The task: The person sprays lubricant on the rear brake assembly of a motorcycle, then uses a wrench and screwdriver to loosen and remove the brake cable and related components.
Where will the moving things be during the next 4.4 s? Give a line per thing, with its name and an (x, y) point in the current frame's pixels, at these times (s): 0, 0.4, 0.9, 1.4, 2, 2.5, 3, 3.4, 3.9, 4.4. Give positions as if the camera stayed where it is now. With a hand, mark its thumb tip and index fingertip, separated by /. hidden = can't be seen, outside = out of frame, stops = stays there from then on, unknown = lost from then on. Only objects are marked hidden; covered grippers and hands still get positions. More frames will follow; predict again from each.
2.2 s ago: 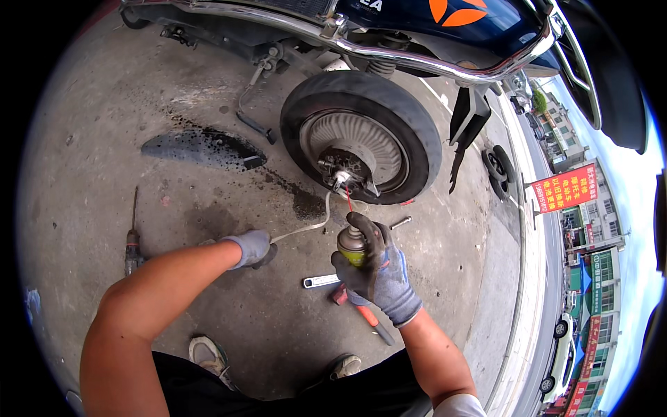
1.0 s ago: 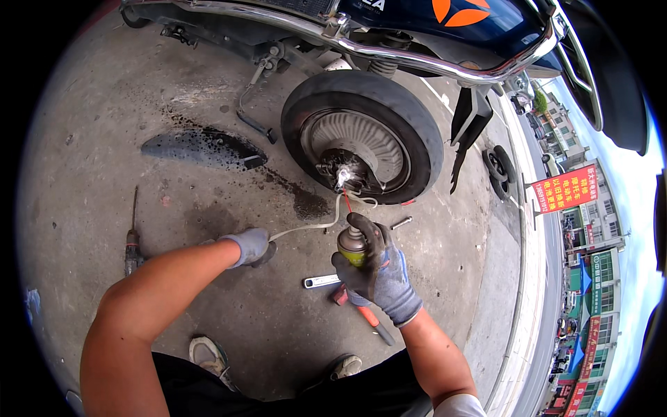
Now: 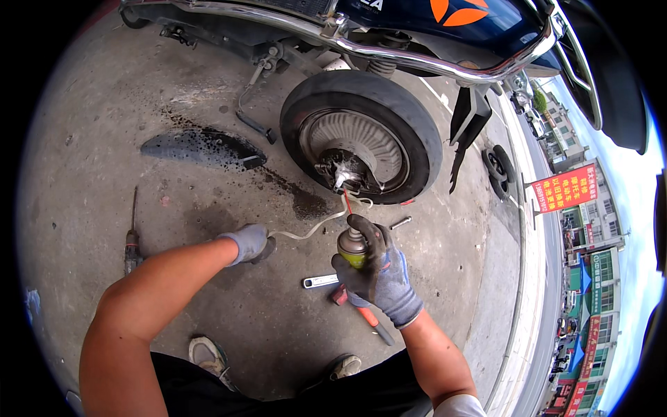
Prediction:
yellow-green lubricant spray can: (353, 247) (367, 256) (425, 278) (427, 301) stops
white knotted strap: (316, 227) (307, 201) (313, 202) (316, 198) (321, 227) (322, 214) (324, 217) (312, 192) (307, 204) (337, 217)
left hand: (270, 244)/(263, 250) (268, 235)/(269, 247) (270, 232)/(277, 237) (270, 230)/(275, 230) (275, 230)/(273, 241) (278, 238)/(273, 243) (280, 240)/(273, 246) (281, 241)/(276, 243) (295, 240)/(300, 250) (296, 217)/(309, 222)
right hand: (339, 259)/(353, 218) (354, 276)/(376, 221) (430, 271)/(441, 273) (456, 272)/(462, 282) (359, 322)/(359, 301) (364, 310)/(365, 293) (362, 309)/(363, 291) (360, 307)/(361, 289) (344, 265)/(347, 258) (339, 277)/(344, 266)

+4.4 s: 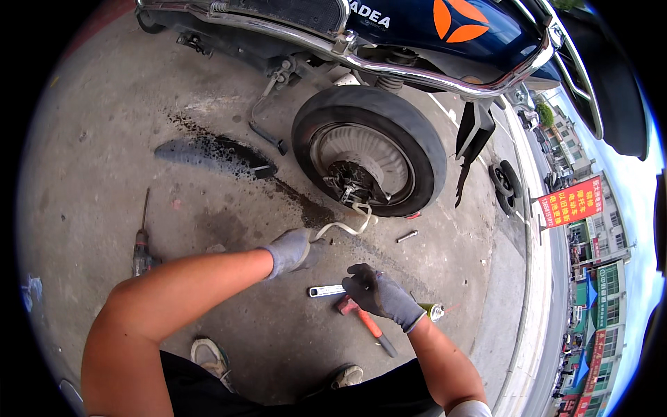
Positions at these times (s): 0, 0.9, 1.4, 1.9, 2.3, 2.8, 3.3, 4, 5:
white knotted strap: (347, 228) (316, 206) stops
left hand: (307, 227)/(319, 232) (295, 374)/(287, 365) (290, 400)/(282, 381) (297, 416)/(287, 407) (300, 416)/(291, 406) outside/(294, 402) stops
right hand: (347, 286)/(352, 276) (323, 412)/(305, 390) (324, 403)/(320, 385) (321, 400)/(314, 380) (322, 398)/(315, 379) (322, 397)/(314, 378) stops

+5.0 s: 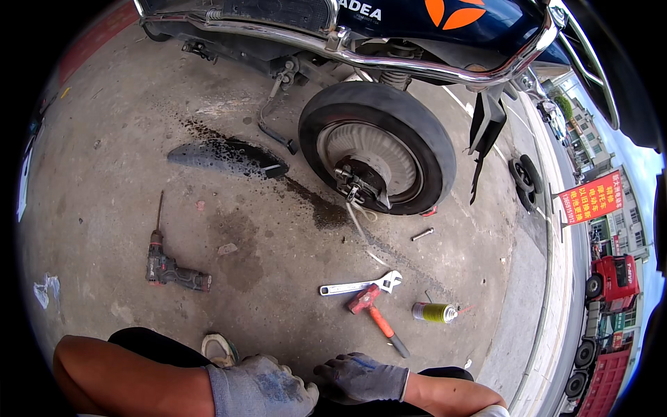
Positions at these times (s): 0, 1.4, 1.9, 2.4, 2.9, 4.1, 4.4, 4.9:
yellow-green lubricant spray can: (435, 313) (435, 313) (437, 310) (434, 353) (346, 266) (346, 243) stops
left hand: (296, 413)/(286, 402) (292, 415)/(283, 403) (308, 407)/(295, 386) (297, 409)/(289, 394) outside/(278, 405) (279, 415)/(273, 405) outside/(269, 407) (293, 414)/(280, 400)
right hand: (325, 391)/(319, 373) (412, 361)/(413, 356) (438, 306)/(448, 303) (441, 347)/(446, 316) (335, 282)/(349, 240) (333, 256)/(345, 220) stops

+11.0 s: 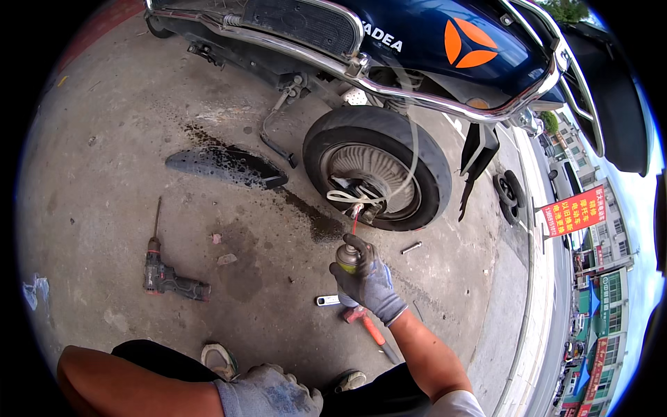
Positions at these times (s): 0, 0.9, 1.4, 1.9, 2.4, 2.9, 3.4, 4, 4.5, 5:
yellow-green lubricant spray can: (348, 259) (349, 258) (349, 259) (349, 258) (350, 258) (352, 258) (351, 258) (315, 301) (301, 352) (301, 350)
right hand: (335, 271)/(348, 239) (336, 271)/(349, 240) (338, 271)/(350, 240) (338, 270)/(351, 239) (339, 271)/(351, 239) (338, 271)/(351, 239) (338, 270)/(351, 239) (312, 317)/(301, 285) (306, 359)/(296, 344) (306, 364)/(293, 343)

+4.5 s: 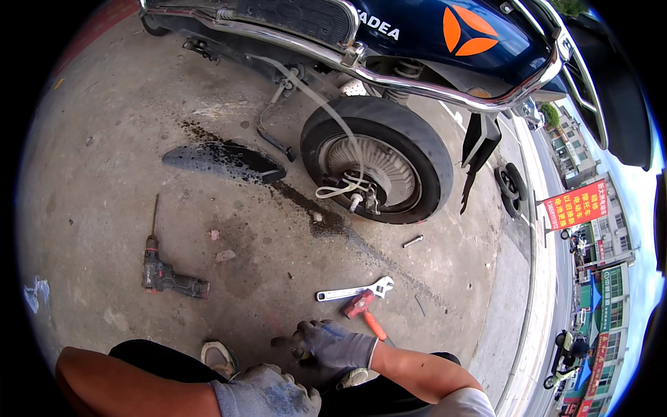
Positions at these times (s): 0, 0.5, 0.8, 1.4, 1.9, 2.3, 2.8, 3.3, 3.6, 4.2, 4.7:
yellow-green lubricant spray can: (301, 349) (300, 347) (301, 345) (301, 344) (301, 336) (301, 337) (301, 338) (307, 320) (340, 272) (347, 254) (346, 254)
right hand: (306, 356)/(296, 341) (306, 361)/(292, 340) (307, 359)/(295, 337) (307, 359)/(287, 337) (307, 342)/(303, 327) (307, 350)/(299, 326) (305, 352)/(286, 323) (311, 335)/(299, 303) (326, 287)/(339, 248) (335, 266)/(345, 232) (335, 267)/(344, 233)

